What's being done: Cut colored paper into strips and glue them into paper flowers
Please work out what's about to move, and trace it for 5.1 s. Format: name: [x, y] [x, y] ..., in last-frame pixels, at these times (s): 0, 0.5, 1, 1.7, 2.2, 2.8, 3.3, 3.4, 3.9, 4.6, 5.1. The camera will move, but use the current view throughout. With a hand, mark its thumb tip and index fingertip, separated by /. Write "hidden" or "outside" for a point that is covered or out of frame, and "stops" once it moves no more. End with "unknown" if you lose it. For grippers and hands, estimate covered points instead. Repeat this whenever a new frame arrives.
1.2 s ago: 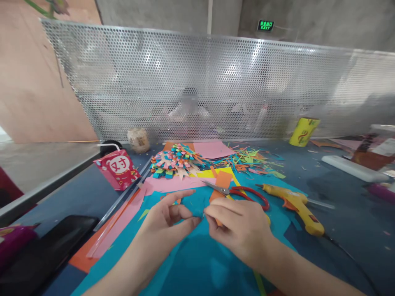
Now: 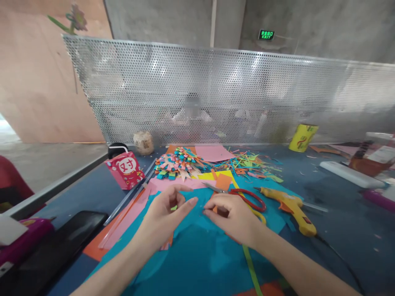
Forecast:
paper flower with green center and orange tails: hidden [170, 216] [170, 216] [170, 216] [170, 216] [170, 216] [170, 216] [170, 216] [170, 216] [170, 216] outside
short teal paper strip: hidden hidden [183, 187] hidden hidden [193, 202] [197, 200] [199, 200] [229, 190] stops
left hand: [196, 199]/[193, 191] [195, 196]/[189, 187] [172, 176]/[168, 172] [180, 188]/[176, 178] [194, 204]/[190, 189] [195, 203]/[193, 179] [198, 204]/[194, 179] [199, 207]/[195, 182] [176, 185]/[172, 163] [205, 181]/[201, 176] outside/[191, 263]
right hand: [205, 211]/[205, 216] [204, 209]/[204, 209] [198, 213]/[190, 201] [206, 233]/[194, 213] [208, 231]/[200, 219] [193, 221]/[194, 194] [198, 218]/[196, 192] [199, 216]/[199, 192] [237, 185]/[233, 177] [221, 218]/[217, 205] outside

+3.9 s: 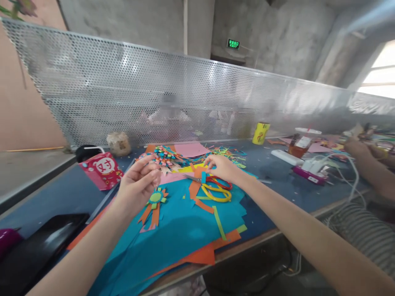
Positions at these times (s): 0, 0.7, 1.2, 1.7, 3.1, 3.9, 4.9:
paper flower with green center and orange tails: [156, 199] [156, 199] [164, 271] [167, 250] [183, 204] stops
left hand: [159, 172]/[154, 156] [182, 169]/[179, 166] [164, 278]/[175, 232] [169, 254]/[171, 220] [187, 200]/[180, 194] stops
right hand: [209, 172]/[206, 166] [195, 192]/[191, 184] [213, 255]/[215, 242] [206, 187]/[192, 212] [218, 242]/[203, 233] [240, 264]/[225, 265] [271, 228]/[260, 215]

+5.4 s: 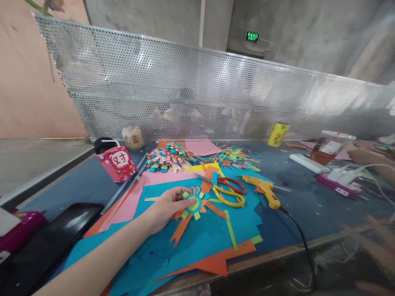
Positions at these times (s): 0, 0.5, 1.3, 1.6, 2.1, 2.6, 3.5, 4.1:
paper flower with green center and orange tails: [193, 204] [191, 203] [187, 210] stops
left hand: [198, 200]/[193, 195] [194, 200]/[191, 193] [197, 197]/[191, 177] [191, 191]/[185, 173] [187, 186]/[182, 169] [188, 187]/[186, 173] [195, 195]/[195, 186] [188, 187]/[194, 178]

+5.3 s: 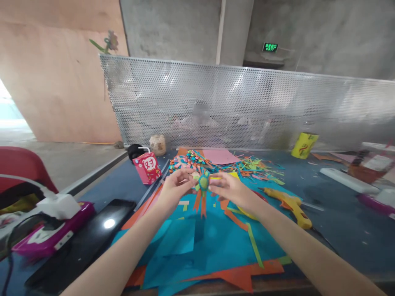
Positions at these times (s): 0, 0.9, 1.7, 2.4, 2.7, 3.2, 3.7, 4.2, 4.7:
paper flower with green center and orange tails: [203, 183] [201, 185] [202, 188] [201, 194] [201, 195] [197, 194] [197, 200] stops
yellow hot glue gun: [291, 204] [291, 204] [291, 204] [291, 204] [291, 204] [291, 204] [291, 204] [284, 197] [289, 193]
left hand: [198, 180]/[194, 173] [196, 181]/[191, 179] [198, 182]/[193, 179] [197, 189]/[196, 183] [194, 190]/[195, 183] [191, 187]/[191, 182] [208, 196]/[209, 192] [205, 192]/[208, 189] [205, 194]/[207, 191]
right hand: [210, 188]/[209, 178] [221, 203]/[211, 190] [234, 187]/[230, 177] [222, 196]/[210, 185] [221, 193]/[212, 183] [221, 190]/[213, 182] [220, 183]/[218, 177] [271, 186]/[282, 192] [286, 190]/[295, 200]

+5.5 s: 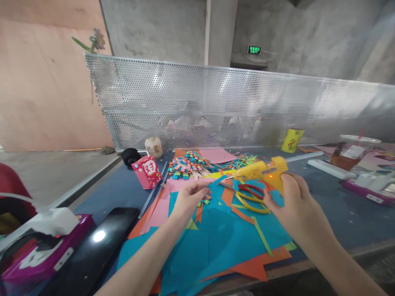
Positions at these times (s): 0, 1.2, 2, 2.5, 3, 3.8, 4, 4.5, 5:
yellow hot glue gun: [267, 172] [267, 171] [266, 171] [263, 175] [290, 185] [289, 193] stops
teal paper strip: [216, 183] [218, 183] [218, 182] [218, 182] [213, 175] [185, 166] [185, 166] [184, 166] [191, 175]
left hand: [211, 189]/[210, 184] [213, 190]/[212, 186] [213, 190]/[212, 186] [214, 187]/[212, 184] [205, 180]/[201, 176] [179, 169]/[174, 166] [179, 169]/[175, 166] [178, 169]/[175, 168] [186, 173]/[184, 170]
right hand: [267, 189]/[275, 175] [273, 189]/[277, 177] [273, 188]/[277, 176] [271, 192]/[272, 182] [284, 187]/[293, 190] [200, 200]/[199, 184] [205, 195]/[201, 183] [208, 195]/[204, 188] [211, 190]/[205, 182]

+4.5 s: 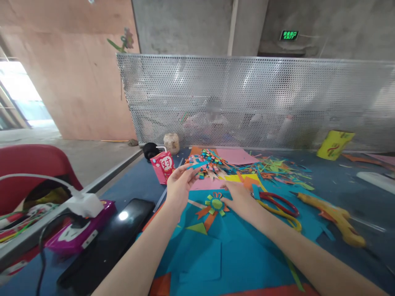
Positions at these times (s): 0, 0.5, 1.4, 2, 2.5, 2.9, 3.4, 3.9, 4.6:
paper flower with green center and orange tails: [216, 204] [219, 207] [219, 206] [226, 186] [228, 186] [229, 186] [230, 186] [233, 182] [234, 183]
teal paper strip: [200, 165] [208, 175] [196, 172] [210, 177] [213, 178] [213, 178] [213, 178] [213, 177] [211, 175]
left hand: [194, 168]/[191, 166] [202, 173]/[201, 169] [201, 172]/[198, 167] [208, 175]/[207, 172] [211, 176]/[209, 171] [211, 173]/[209, 171] [211, 171]/[211, 170] [221, 185]/[217, 166] [220, 184]/[216, 164]
right hand: [223, 199]/[220, 190] [227, 194]/[221, 184] [223, 204]/[220, 187] [229, 187]/[233, 168] [230, 184]/[235, 165] [230, 185]/[234, 166] [231, 185]/[233, 166] [232, 182]/[236, 164] [231, 183]/[233, 166]

